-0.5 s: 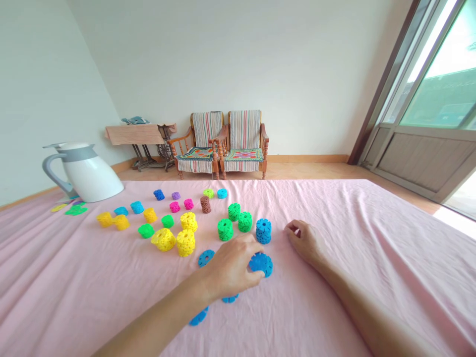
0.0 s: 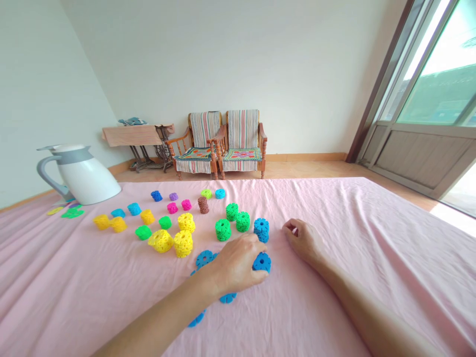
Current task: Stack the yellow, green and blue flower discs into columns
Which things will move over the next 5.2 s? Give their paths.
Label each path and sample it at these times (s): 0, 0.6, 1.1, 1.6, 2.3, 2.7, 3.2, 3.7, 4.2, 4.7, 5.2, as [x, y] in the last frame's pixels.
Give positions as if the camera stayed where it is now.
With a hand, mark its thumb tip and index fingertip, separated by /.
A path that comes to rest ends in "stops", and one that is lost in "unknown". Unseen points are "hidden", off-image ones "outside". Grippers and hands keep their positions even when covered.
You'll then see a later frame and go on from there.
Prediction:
blue flower disc: [217, 264] [217, 265] [242, 256] [261, 261] [261, 261] [261, 261] [261, 261] hidden hidden hidden hidden
blue flower disc: hidden hidden hidden hidden hidden [216, 261] [234, 255] [261, 261] stops
left hand: [262, 272]/[269, 259] [214, 275]/[226, 261] [238, 267]/[246, 254] [260, 271]/[266, 259] [215, 276]/[229, 263] [208, 269]/[223, 259] [229, 265]/[237, 254] [259, 270]/[266, 259] [256, 270]/[261, 257] [220, 302]/[233, 288] [219, 302]/[232, 290]

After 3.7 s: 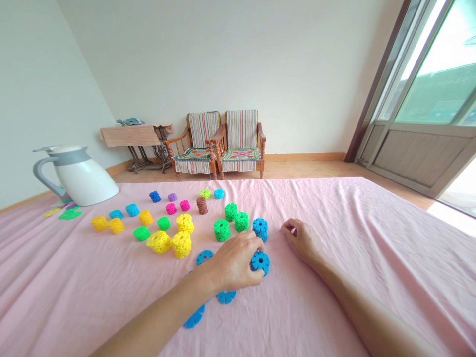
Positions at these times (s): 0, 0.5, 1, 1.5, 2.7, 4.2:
blue flower disc: [225, 295] [225, 295] [225, 291] [228, 294] [258, 256] [260, 260]
left hand: [258, 270]/[265, 259] [255, 270]/[260, 257] [219, 303]/[231, 288] [218, 303]/[231, 291] [256, 265]/[268, 248] [220, 279]/[234, 268]

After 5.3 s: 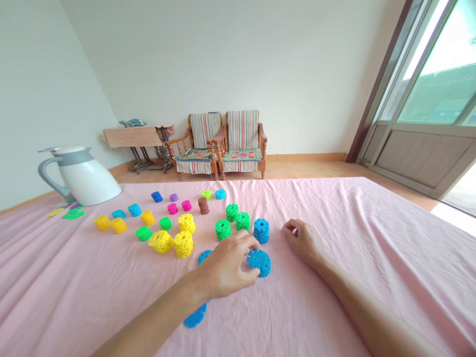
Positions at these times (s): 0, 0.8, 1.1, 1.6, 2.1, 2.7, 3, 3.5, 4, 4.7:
blue flower disc: [205, 257] [205, 257] [205, 257] [207, 258] [244, 257] [261, 259] [260, 258] [261, 259] [261, 259] hidden
blue flower disc: hidden hidden hidden hidden hidden hidden hidden [194, 282] [212, 272] [257, 254]
left hand: [255, 270]/[262, 255] [248, 261]/[255, 249] [201, 270]/[211, 265] [208, 262]/[209, 257] [244, 265]/[250, 253] [260, 269]/[272, 254] [263, 269]/[270, 250] [192, 298]/[211, 270] [207, 284]/[219, 270] [262, 267]/[264, 248]

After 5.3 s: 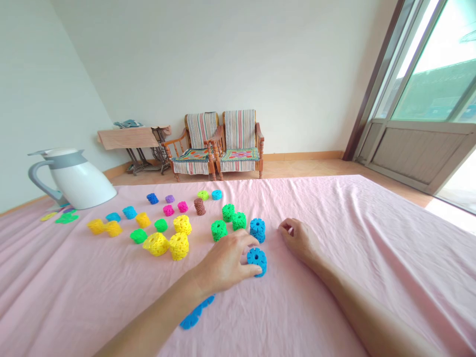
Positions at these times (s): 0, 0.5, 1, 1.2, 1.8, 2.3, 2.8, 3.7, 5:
blue flower disc: hidden [218, 271] [218, 270] [231, 257] [255, 257] [255, 257] [255, 257] hidden hidden
blue flower disc: hidden hidden hidden hidden hidden [220, 277] [219, 273] [250, 257] [255, 257]
blue flower disc: [204, 261] [204, 261] [204, 261] [204, 261] hidden hidden hidden hidden [215, 257]
left hand: [259, 270]/[262, 250] [214, 280]/[222, 264] [216, 281]/[224, 268] [231, 271]/[233, 255] [259, 271]/[260, 252] [242, 261]/[243, 252] [217, 285]/[223, 272] [252, 271]/[256, 252] [213, 263]/[221, 254]

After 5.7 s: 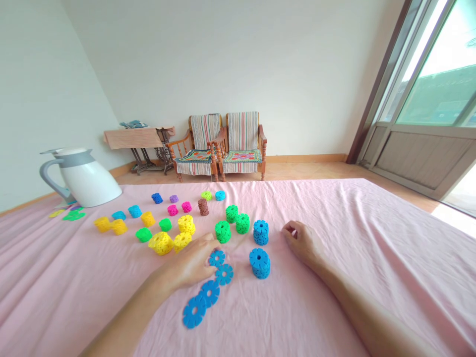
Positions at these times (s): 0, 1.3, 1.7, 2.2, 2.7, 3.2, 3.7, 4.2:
blue flower disc: [216, 259] [222, 251] [256, 256] [259, 257] [258, 257] [258, 257] hidden hidden
blue flower disc: [224, 274] [224, 274] [224, 274] [224, 274] [224, 274] [227, 273] [259, 255] [259, 257]
left hand: [211, 267]/[223, 258] [219, 263]/[224, 249] [252, 267]/[264, 250] [256, 267]/[265, 254] [225, 279]/[234, 267] [223, 281]/[232, 269] [255, 265]/[265, 251] [234, 252]/[246, 253]

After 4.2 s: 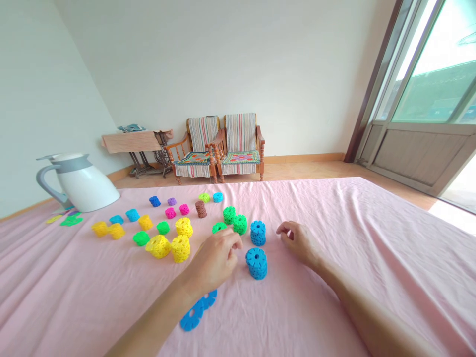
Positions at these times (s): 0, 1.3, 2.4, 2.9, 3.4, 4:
blue flower disc: [207, 297] [207, 297] [226, 272] [226, 273] [255, 257] [256, 256]
left hand: [231, 254]/[243, 255] [229, 263]/[239, 267] [225, 282]/[233, 269] [226, 281]/[231, 267] [255, 269]/[264, 251] [250, 266]/[255, 251]
right hand: [284, 236]/[278, 238] [282, 265]/[283, 274] [283, 247]/[278, 252] [284, 239]/[278, 240] stops

